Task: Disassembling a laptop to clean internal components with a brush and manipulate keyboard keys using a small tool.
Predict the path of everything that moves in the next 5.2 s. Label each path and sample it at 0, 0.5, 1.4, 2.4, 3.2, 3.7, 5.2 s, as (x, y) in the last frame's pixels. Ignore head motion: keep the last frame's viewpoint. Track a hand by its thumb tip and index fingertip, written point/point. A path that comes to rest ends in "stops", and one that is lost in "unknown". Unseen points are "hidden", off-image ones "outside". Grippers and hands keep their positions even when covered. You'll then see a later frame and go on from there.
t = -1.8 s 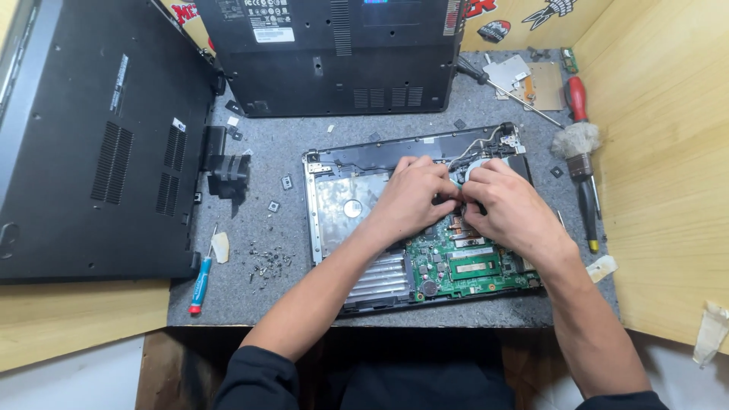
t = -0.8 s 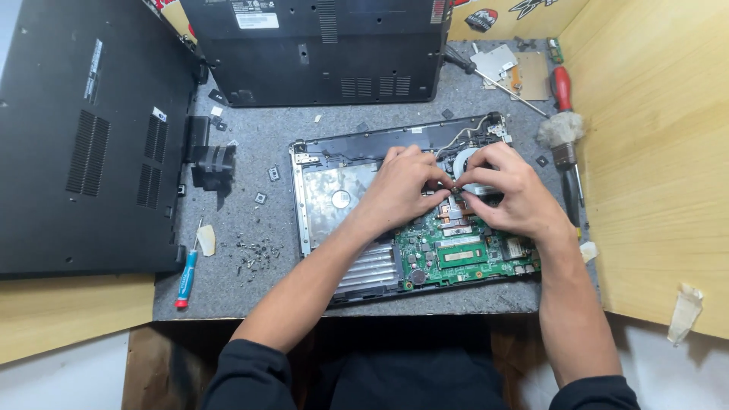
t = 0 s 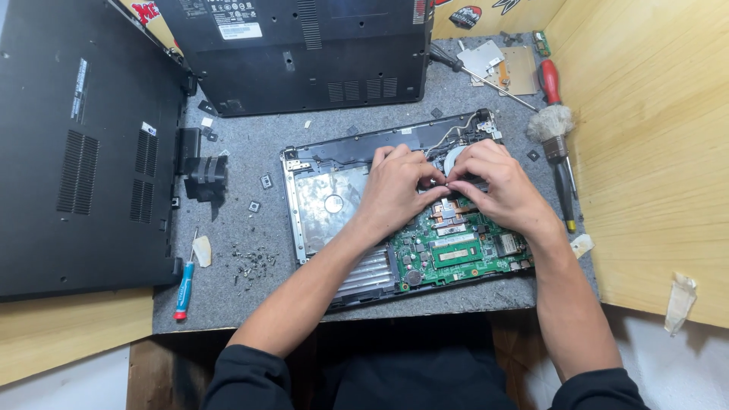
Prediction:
black laptop bottom cover: (302, 42) (302, 42) (302, 42) (302, 42) (302, 42) (302, 42) (327, 50)
left hand: (444, 192)/(442, 185) (441, 192)/(441, 185) (439, 192)/(442, 187) (435, 195)/(437, 190) (417, 164)/(421, 157) (420, 178)/(420, 173) (217, 69)/(214, 63)
right hand: (451, 183)/(451, 182) (450, 192)/(451, 186) (450, 188)/(448, 185) (454, 188)/(454, 187) (516, 148)/(502, 150) (545, 132)/(535, 133) (518, 134)/(507, 132)

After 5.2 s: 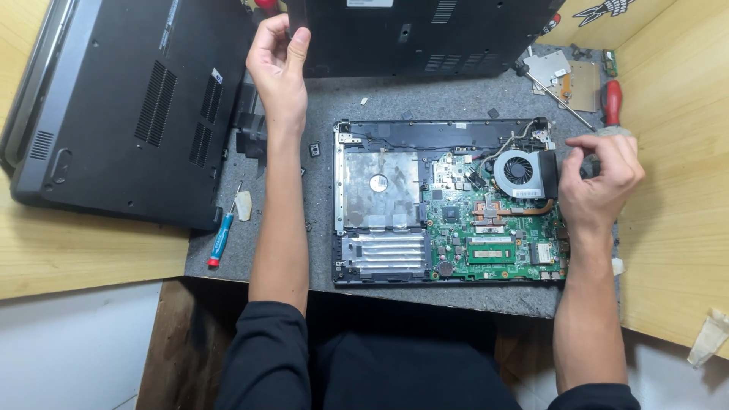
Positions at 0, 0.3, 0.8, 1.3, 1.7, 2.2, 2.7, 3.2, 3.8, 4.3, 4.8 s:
black laptop bottom cover: (416, 28) (456, 34) (450, 48) (478, 72) (475, 130) (459, 209) (449, 204) (451, 201) (450, 201) (442, 202) (440, 206)
left hand: (304, 27)/(300, 21) (307, 28)/(299, 21) (314, 41)/(308, 30) (341, 49)/(345, 49) (353, 123)/(327, 145) (355, 222)/(335, 233) (353, 208)/(328, 178) (409, 211)/(411, 164) (411, 212)/(411, 163) (411, 213)/(408, 164) (329, 208)/(335, 191)
right hand: (580, 147)/(569, 143) (586, 144)/(612, 115) (536, 150)/(596, 102) (619, 145)/(625, 125) (628, 190)/(636, 163) (559, 249)/(586, 230) (539, 250)/(573, 226) (632, 147)/(662, 110) (505, 70)/(492, 78) (371, 73)/(373, 83) (332, 127)/(329, 122)

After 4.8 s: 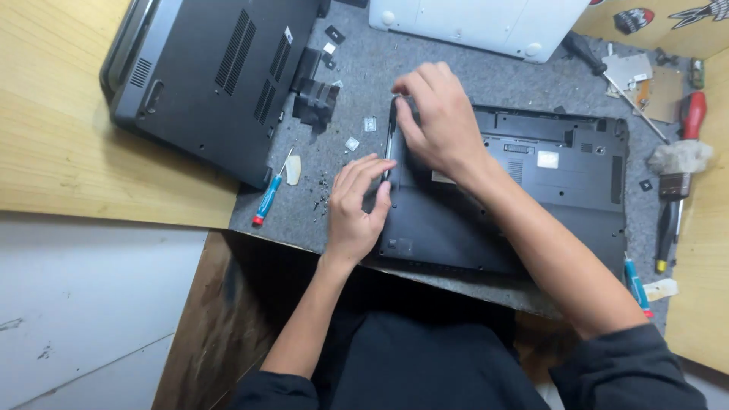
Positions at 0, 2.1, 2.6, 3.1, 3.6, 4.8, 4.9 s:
black laptop bottom cover: (507, 194) (593, 152) (579, 157) (647, 129) outside outside outside
black laptop body with green motherboard: (507, 196) (601, 150) (581, 153) (646, 123) outside outside outside
white ASUS laptop: (473, 20) (473, 20) (473, 20) outside outside (367, 135) (380, 133)
left hand: (385, 182)/(393, 165) (451, 58)/(439, 35) (416, 67)/(437, 47) outside (381, 18)/(338, 45) (291, 210)/(250, 221) (305, 206)/(265, 217)

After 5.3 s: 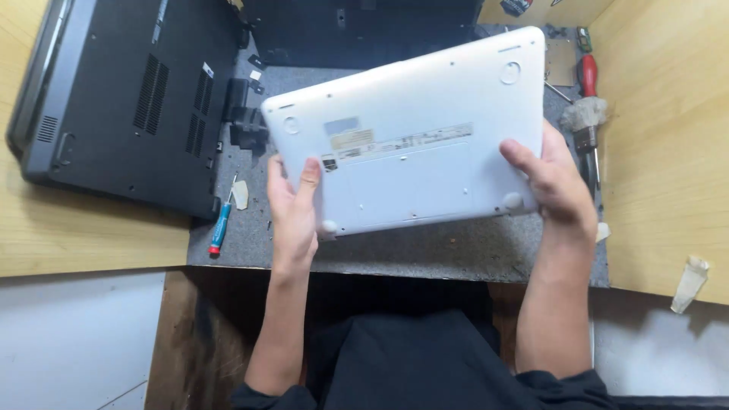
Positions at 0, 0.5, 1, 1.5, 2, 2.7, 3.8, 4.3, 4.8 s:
white ASUS laptop: (410, 137) (439, 188) (454, 180) (442, 186) (442, 188) (446, 187) (453, 180) (451, 163) (444, 156)
left hand: (310, 159)/(298, 146) (374, 190)/(340, 164) (355, 224)/(375, 175) (409, 252)/(413, 211) (417, 253)/(423, 221) (428, 254)/(433, 226) (441, 234)/(446, 220) (423, 81)/(433, 80) (377, 37)/outside
right hand: (517, 128)/(494, 96) (504, 189)/(534, 171) (547, 190)/(537, 195) (533, 261)/(513, 214) (482, 258)/(524, 190) (483, 259)/(553, 197) (493, 260)/(544, 211) (491, 251)/(511, 212) (486, 255)/(510, 216)

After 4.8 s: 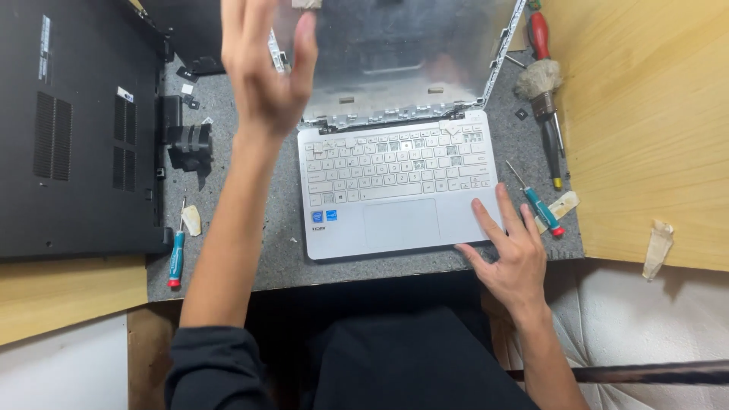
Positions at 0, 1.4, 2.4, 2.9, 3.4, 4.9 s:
fluffy brush with black and yellow handle: (543, 112) (543, 112) (543, 112) (543, 112) (543, 112) (389, 247)
loose white keycap: (451, 129) (451, 129) (444, 140) (450, 193) (406, 196) (397, 196)
left hand: (304, 15)/outside (347, 164)/(339, 144) (347, 155)/(354, 148) (393, 177)/(400, 172) (325, 177)/(334, 148) (317, 203)/(302, 161)
right hand: (455, 244)/(474, 201) (479, 173)/(482, 153) (448, 150)/(441, 142) (449, 197)/(451, 192) (416, 206)/(414, 188) (372, 288)/(371, 243)

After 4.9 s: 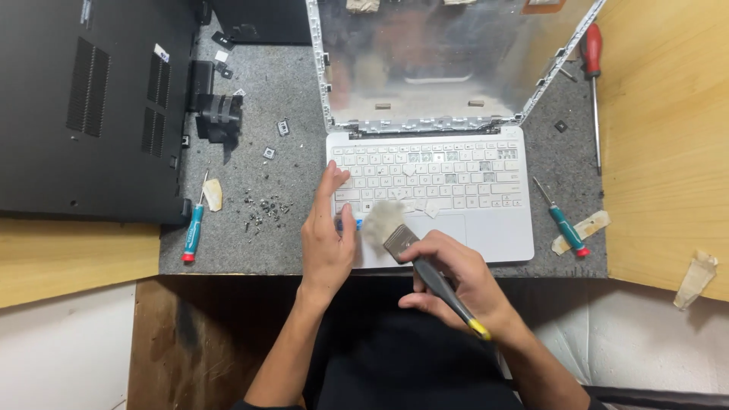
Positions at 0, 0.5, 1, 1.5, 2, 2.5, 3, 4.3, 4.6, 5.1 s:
fluffy brush with black and yellow handle: (419, 262) (563, 218) (544, 198) (432, 211) (582, 145) (496, 148) (405, 172) (427, 191) (459, 167) (552, 210)
left hand: (345, 208)/(332, 164) (397, 216)/(381, 170) (419, 217)/(434, 171) (348, 215)/(334, 191) (357, 212)/(367, 211) (360, 213)/(373, 214) (282, 218)/(277, 201) (308, 195)/(323, 185) (308, 194)/(319, 178) (321, 198)/(333, 183)
right hand: (400, 303)/(401, 256) (562, 203)/(545, 212) (529, 192)/(538, 193) (434, 206)/(433, 202) (575, 126)/(572, 136) (489, 153)/(501, 147) (398, 161)/(404, 168) (430, 174)/(434, 195) (458, 157)/(457, 175) (558, 190)/(567, 217)

